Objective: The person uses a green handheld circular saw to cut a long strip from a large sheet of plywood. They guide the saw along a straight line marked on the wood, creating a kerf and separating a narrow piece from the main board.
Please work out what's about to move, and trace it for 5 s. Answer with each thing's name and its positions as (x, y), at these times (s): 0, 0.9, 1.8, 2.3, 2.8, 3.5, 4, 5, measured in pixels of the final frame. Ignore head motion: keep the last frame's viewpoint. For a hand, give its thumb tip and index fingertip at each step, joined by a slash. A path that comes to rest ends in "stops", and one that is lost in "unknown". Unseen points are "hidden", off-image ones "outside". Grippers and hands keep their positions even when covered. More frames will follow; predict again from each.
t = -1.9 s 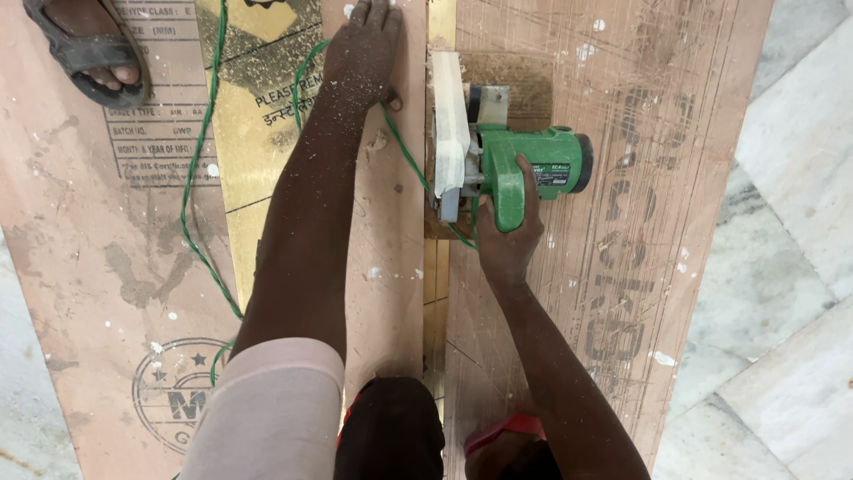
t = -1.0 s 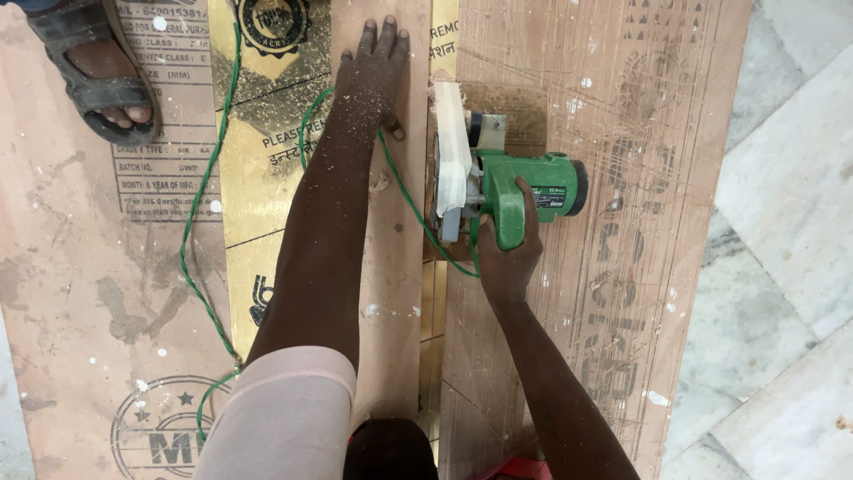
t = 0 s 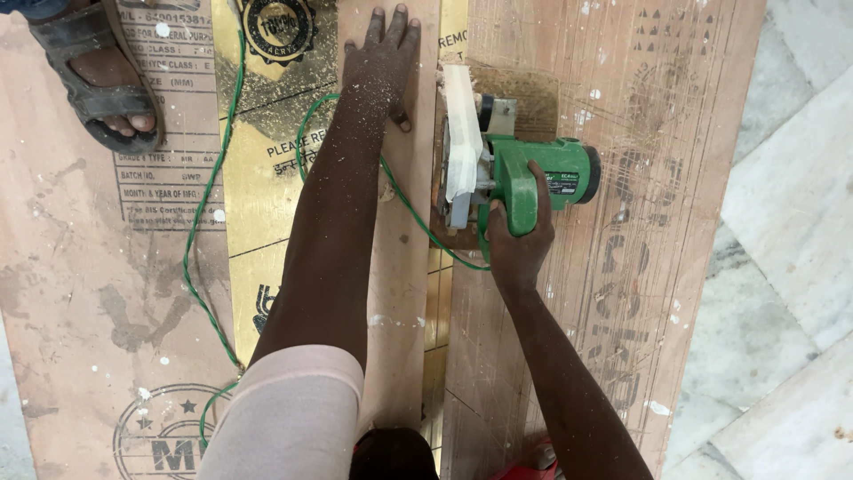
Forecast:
green handheld circular saw: (514, 171) (518, 146) (518, 134) (519, 120) (521, 108) (522, 93) (523, 77) (522, 42)
left hand: (399, 113)/(413, 17) (406, 88)/outside unknown
right hand: (496, 205)/(530, 163) (502, 184)/(535, 139) (500, 172)/(535, 125) (501, 165)/(537, 116) (502, 157)/(538, 106) (503, 143)/(539, 90) (503, 127)/(540, 72) (506, 93)/(543, 38)

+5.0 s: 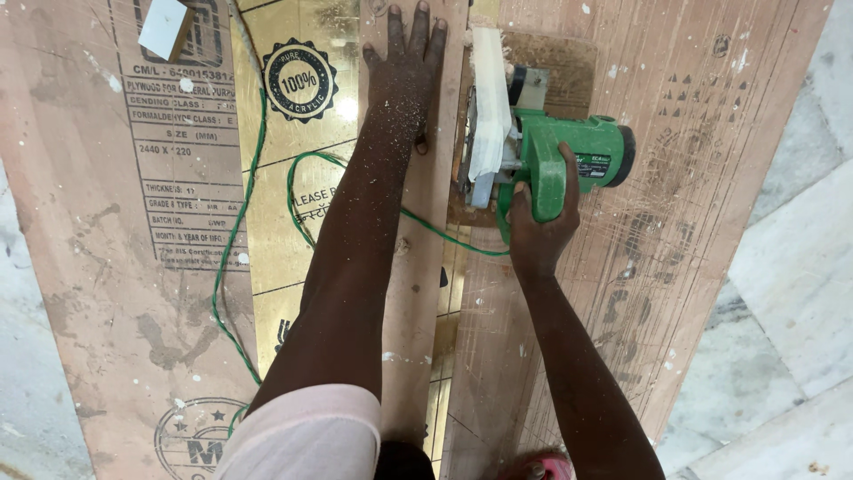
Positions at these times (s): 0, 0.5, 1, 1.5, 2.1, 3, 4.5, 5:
green handheld circular saw: (541, 144) (544, 129) (546, 120) (549, 108) (550, 94) (555, 69) (555, 22) (552, 5)
left hand: (415, 101)/(438, 21) (420, 123)/(440, 19) (421, 104)/outside (422, 81)/outside (426, 92)/outside (428, 81)/outside (434, 63)/outside (433, 53)/outside
right hand: (522, 188)/(562, 145) (525, 172)/(566, 128) (526, 162)/(567, 118) (528, 150)/(570, 104) (532, 136)/(574, 89) (537, 114)/(578, 63) (551, 65)/(591, 4) (550, 46)/outside

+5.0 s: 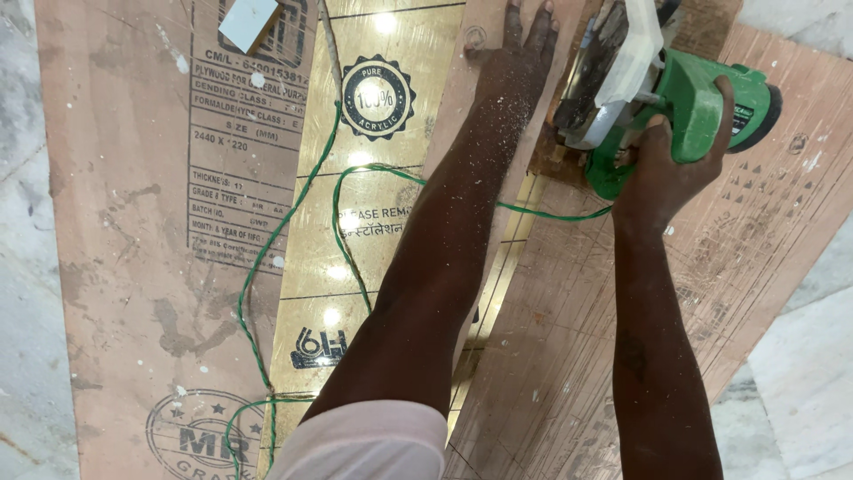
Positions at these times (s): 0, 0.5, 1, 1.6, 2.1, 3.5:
green handheld circular saw: (672, 88) (677, 71) (688, 56) (699, 29) (702, 6) outside
left hand: (512, 89)/(555, 16) (522, 83)/(558, 16) (526, 80)/(557, 17) (541, 56)/(568, 2) stops
right hand: (657, 126)/(715, 83) (666, 109)/(727, 62) (676, 93)/(737, 47) (683, 71)/(751, 19) (689, 53)/outside (709, 17)/outside

